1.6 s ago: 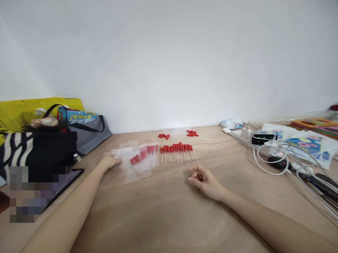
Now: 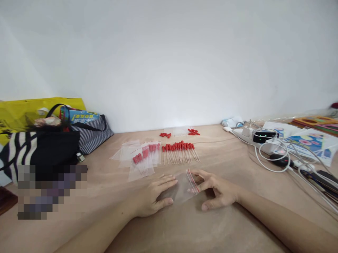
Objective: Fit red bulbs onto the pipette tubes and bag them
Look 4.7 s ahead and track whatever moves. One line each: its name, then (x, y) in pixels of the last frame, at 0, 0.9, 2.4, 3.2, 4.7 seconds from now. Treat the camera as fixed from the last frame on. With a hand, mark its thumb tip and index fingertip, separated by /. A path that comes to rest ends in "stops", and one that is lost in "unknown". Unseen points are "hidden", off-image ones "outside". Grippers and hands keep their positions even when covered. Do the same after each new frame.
clear zip bag: (177, 189) (179, 190) (181, 187) (180, 187) (182, 184)
pipette with red bulb: (195, 152) hidden (185, 180) (182, 183) (182, 183)
pipette with red bulb: hidden hidden (193, 151) (192, 151) (184, 177)
left hand: (173, 201)/(180, 182) (173, 200)/(179, 185) (171, 199)/(177, 179) (167, 201)/(174, 186) (172, 196)/(178, 179)

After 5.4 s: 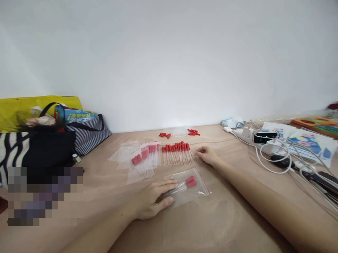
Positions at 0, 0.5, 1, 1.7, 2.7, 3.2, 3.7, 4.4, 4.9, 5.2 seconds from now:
pipette with red bulb: (191, 153) (190, 152) (200, 158) (206, 169) (183, 183) stops
pipette with red bulb: hidden hidden hidden hidden (192, 152) (192, 152) (199, 157) (212, 167) (198, 172) (187, 181)
right hand: (194, 153)/(197, 154) (188, 146)/(189, 146) (203, 148)/(203, 149) (214, 160)/(214, 158) (196, 182)/(195, 183) (197, 154)/(198, 156) unknown

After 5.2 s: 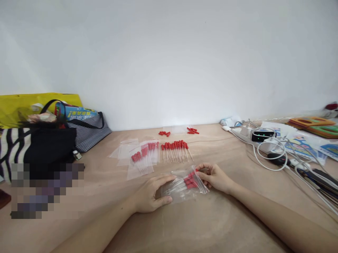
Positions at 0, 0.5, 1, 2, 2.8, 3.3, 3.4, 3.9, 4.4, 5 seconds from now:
clear zip bag: (185, 185) (184, 185) (183, 184) (183, 184) (182, 180) stops
pipette with red bulb: (185, 177) (182, 178) (179, 177) stops
pipette with red bulb: hidden (189, 151) (189, 151) hidden (210, 166) (198, 181) (196, 181) (190, 182) (188, 184) (186, 185)
left hand: (170, 200)/(177, 179) (171, 200)/(177, 179) (171, 200)/(179, 183) (169, 205)/(178, 189) (171, 197)/(179, 185) stops
right hand: (195, 173)/(196, 172) (190, 171)/(193, 174) (195, 154)/(196, 154) unknown

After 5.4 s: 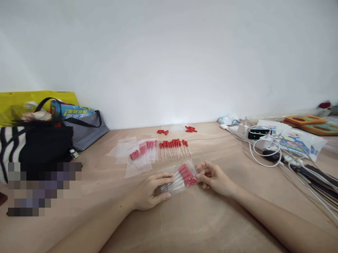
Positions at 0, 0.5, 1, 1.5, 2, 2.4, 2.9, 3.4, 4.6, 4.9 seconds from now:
clear zip bag: (178, 179) (176, 180) (141, 172) (127, 166) stops
clear zip bag: hidden hidden hidden (118, 151) (122, 145) (150, 174) (169, 194) (177, 188) (180, 185) (181, 185)
pipette with red bulb: (182, 181) (180, 182) (144, 171) (132, 165) hidden hidden hidden hidden hidden hidden
pipette with red bulb: (180, 179) (177, 180) (141, 171) (129, 166) hidden hidden hidden hidden hidden hidden
pipette with red bulb: (178, 176) (175, 177) (139, 170) (127, 166) hidden hidden hidden hidden hidden hidden
pipette with red bulb: (177, 174) (173, 174) (136, 169) (124, 167) hidden hidden hidden hidden hidden hidden
pipette with red bulb: (184, 184) (182, 184) (147, 172) (134, 164) hidden hidden hidden hidden hidden hidden
pipette with red bulb: (189, 148) (189, 148) (189, 148) (189, 148) (189, 148) (189, 148) (190, 148) (205, 156) (181, 182) (179, 184)
left hand: (169, 196)/(177, 181) (178, 174)/(174, 158) (145, 160)/(141, 156) (127, 152)/(122, 148) (124, 133)/(122, 132) (156, 154)/(156, 152) (167, 198)/(173, 183) (173, 193)/(179, 180) (172, 200)/(178, 178) (173, 197)/(178, 177)
right hand: (195, 176)/(198, 171) (193, 177)/(196, 168) (186, 169)/(189, 166) (188, 171)/(190, 169) (188, 172)/(188, 170) (192, 153)/(193, 152) (190, 148)/(191, 142) (204, 151)/(208, 142) (190, 181)/(189, 182) (191, 186)/(191, 184)

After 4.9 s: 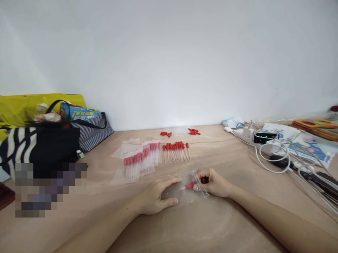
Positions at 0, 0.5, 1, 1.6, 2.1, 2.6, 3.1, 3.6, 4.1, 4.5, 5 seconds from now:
pipette with red bulb: (189, 151) (189, 151) (189, 150) (210, 166) (191, 178) (183, 182) stops
pipette with red bulb: hidden hidden hidden hidden (185, 151) (185, 151) (186, 151) (197, 149) (210, 164) (200, 166) (186, 176)
left hand: (176, 201)/(182, 181) (172, 200)/(182, 187) (172, 200)/(181, 187) (172, 199)/(180, 184) (172, 199)/(179, 176) (171, 197)/(179, 181) (171, 197)/(179, 191) (171, 197)/(179, 189) (171, 198)/(179, 185) (172, 198)/(179, 184) (173, 198)/(180, 182)
right hand: (195, 190)/(194, 188) (197, 152)/(198, 152) (188, 144)/(189, 146) (216, 159)/(217, 156) (197, 175)/(199, 174) (196, 162)/(195, 163) (185, 150)/(186, 148) (194, 147)/(196, 140) (213, 158)/(217, 155) (206, 161)/(207, 161) (196, 171)/(194, 170)

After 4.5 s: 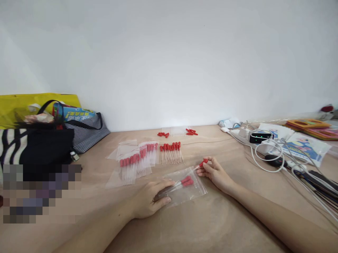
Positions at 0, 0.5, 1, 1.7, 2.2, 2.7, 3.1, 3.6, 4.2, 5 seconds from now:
pipette with red bulb: (197, 167) (183, 177) (179, 179) stops
pipette with red bulb: hidden (181, 151) (181, 151) (183, 151) (187, 147) (207, 166) (205, 167) (196, 178) (183, 188) (183, 189)
left hand: (168, 200)/(176, 185) (170, 200)/(177, 183) (170, 202)/(177, 183) (170, 205)/(178, 185) (169, 212)/(175, 186) (168, 201)/(175, 185) (168, 203)/(175, 182) (167, 203)/(174, 182) (168, 202)/(175, 181) (168, 205)/(175, 186)
right hand: (203, 162)/(204, 161) (194, 172)/(191, 171) (189, 171)/(190, 175) (181, 145)/(184, 145) (190, 138)/(190, 143) (215, 154)/(216, 154) (212, 159)/(214, 158) (206, 172)/(206, 171) (195, 182)/(194, 175) (186, 151)/(187, 146)

